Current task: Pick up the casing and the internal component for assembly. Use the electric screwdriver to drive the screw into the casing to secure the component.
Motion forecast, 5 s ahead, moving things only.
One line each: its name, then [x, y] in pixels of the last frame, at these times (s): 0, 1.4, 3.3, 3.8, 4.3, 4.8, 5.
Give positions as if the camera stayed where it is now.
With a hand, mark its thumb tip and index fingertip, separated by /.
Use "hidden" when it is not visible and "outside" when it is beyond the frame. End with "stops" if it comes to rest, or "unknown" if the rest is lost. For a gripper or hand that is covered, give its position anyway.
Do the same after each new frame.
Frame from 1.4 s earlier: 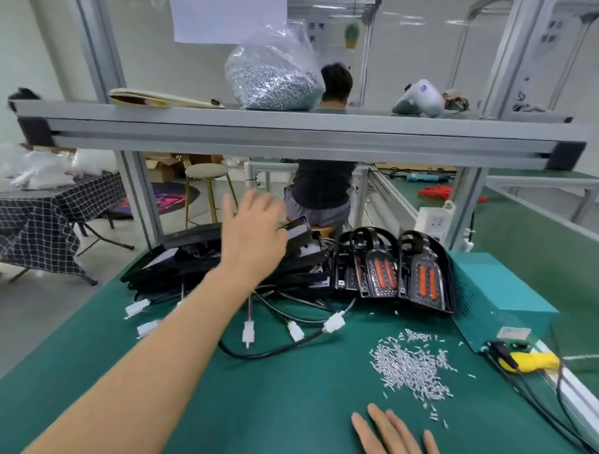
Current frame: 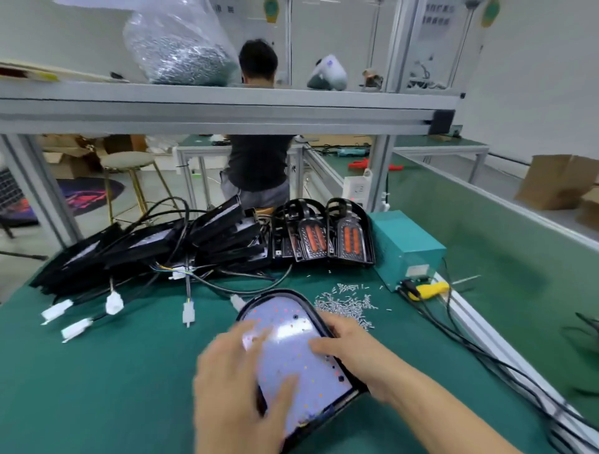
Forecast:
black casing with LED board and cable: [295, 360] [265, 376] [263, 368] [302, 347] stops
black insert with two orange strips: [350, 237] [294, 357] [260, 383] [277, 363] stops
blue and black electric screwdriver: hidden hidden outside [548, 267] [518, 268] [514, 266] [522, 270]
left hand: [299, 364]/[287, 329] [230, 327]/[255, 328] [204, 373]/[214, 352] [253, 299]/[253, 280] [363, 337]/[379, 341] [370, 343]/[374, 345] [365, 341]/[368, 343]
right hand: [310, 344]/[294, 331] [279, 411]/[292, 418] outside [498, 282]/[498, 241] [477, 248]/[492, 233] [465, 259]/[484, 244] [485, 248]/[487, 241]

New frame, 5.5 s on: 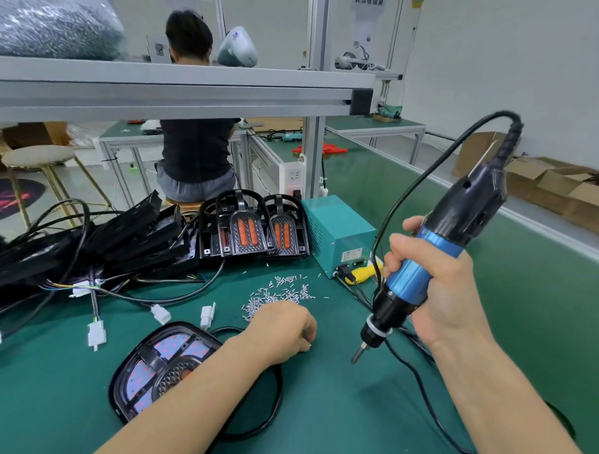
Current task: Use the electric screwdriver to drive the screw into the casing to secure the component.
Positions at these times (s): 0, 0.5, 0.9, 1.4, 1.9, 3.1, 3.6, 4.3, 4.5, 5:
black casing with LED board and cable: [167, 376] [167, 376] [167, 376] [167, 376] [167, 376] [186, 397] [194, 389] stops
black insert with two orange strips: [178, 377] [178, 377] [178, 377] [178, 377] [178, 377] [202, 393] [209, 386] [205, 384] stops
blue and black electric screwdriver: [429, 262] [428, 264] [406, 244] [323, 251] [330, 252] [292, 263] [254, 257] [246, 260] [230, 263] [229, 260]
small silver screw: hidden hidden [228, 311] [176, 342] [183, 343] [173, 345] [170, 343] [171, 346] [160, 347] hidden
left hand: [308, 336]/[313, 330] [310, 331]/[315, 335] [236, 327]/[225, 319] [178, 359]/[157, 337] [189, 356]/[169, 336] [152, 353]/[125, 371] [165, 360]/[126, 357] [166, 363]/[164, 355] [161, 364]/[161, 369] [167, 361]/[163, 362]
right hand: [389, 244]/[404, 230] [394, 248]/[410, 233] [410, 203]/[415, 192] [328, 199]/[333, 186] [329, 200]/[332, 188] [272, 241]/[286, 220] [227, 249]/[234, 226] [220, 253]/[227, 232] [202, 259]/[210, 236] [204, 257]/[213, 247]

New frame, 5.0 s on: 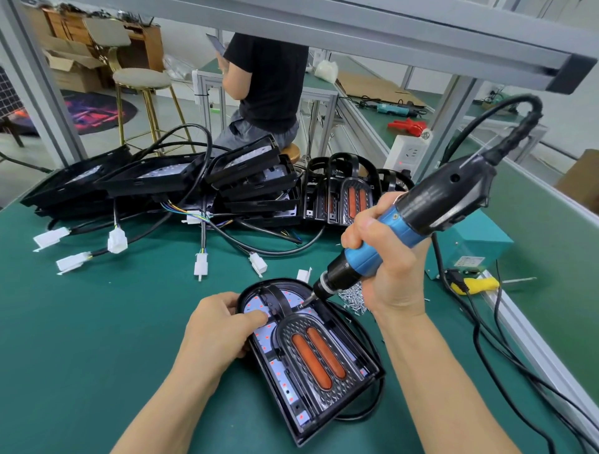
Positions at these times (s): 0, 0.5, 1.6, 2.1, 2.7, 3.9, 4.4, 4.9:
black casing with LED board and cable: [310, 356] [310, 355] [310, 355] [308, 355] [311, 369] stops
black insert with two orange strips: [316, 354] [318, 355] [318, 355] [318, 356] [331, 384] stops
blue and black electric screwdriver: [388, 237] [377, 232] [380, 233] [392, 238] [549, 275] hidden hidden outside
left hand: [269, 315]/[263, 314] [268, 316]/[264, 312] [262, 318]/[262, 315] [262, 317]/[263, 311] [256, 300]/[248, 269] [349, 355]/[367, 347] [362, 358]/[367, 348] [349, 348]/[367, 349]
right hand: [351, 224]/[378, 217] [334, 230]/[354, 227] [338, 228]/[349, 224] [352, 231]/[367, 196] [548, 238]/[567, 215] unknown

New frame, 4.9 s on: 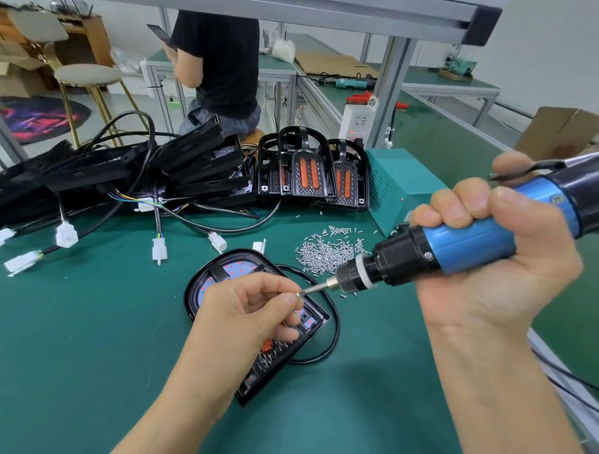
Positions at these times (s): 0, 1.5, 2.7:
black casing with LED board and cable: [257, 321] [265, 312] [264, 314]
black insert with two orange strips: [269, 341] [275, 313] [277, 314]
blue and black electric screwdriver: [482, 236] [464, 263] [432, 258]
small silver screw: [299, 294] [327, 320] hidden
left hand: [292, 297]/[305, 293] [257, 303]/[236, 289] [259, 297]/[239, 287]
right hand: [487, 165]/[504, 131] [427, 246]/[446, 216] [388, 252]/[404, 211]

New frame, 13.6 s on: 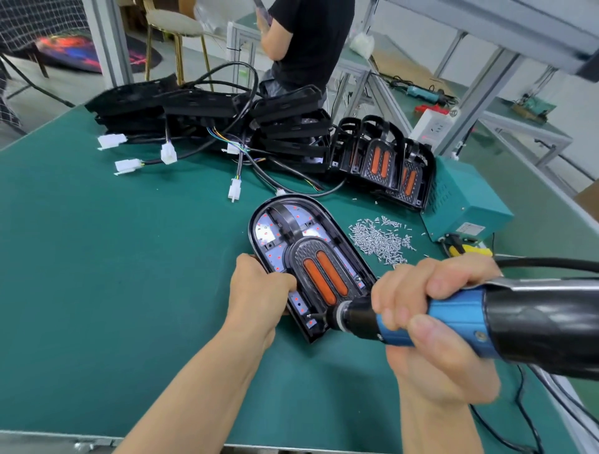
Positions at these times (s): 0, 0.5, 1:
blue and black electric screwdriver: [459, 321] [466, 309] [472, 299]

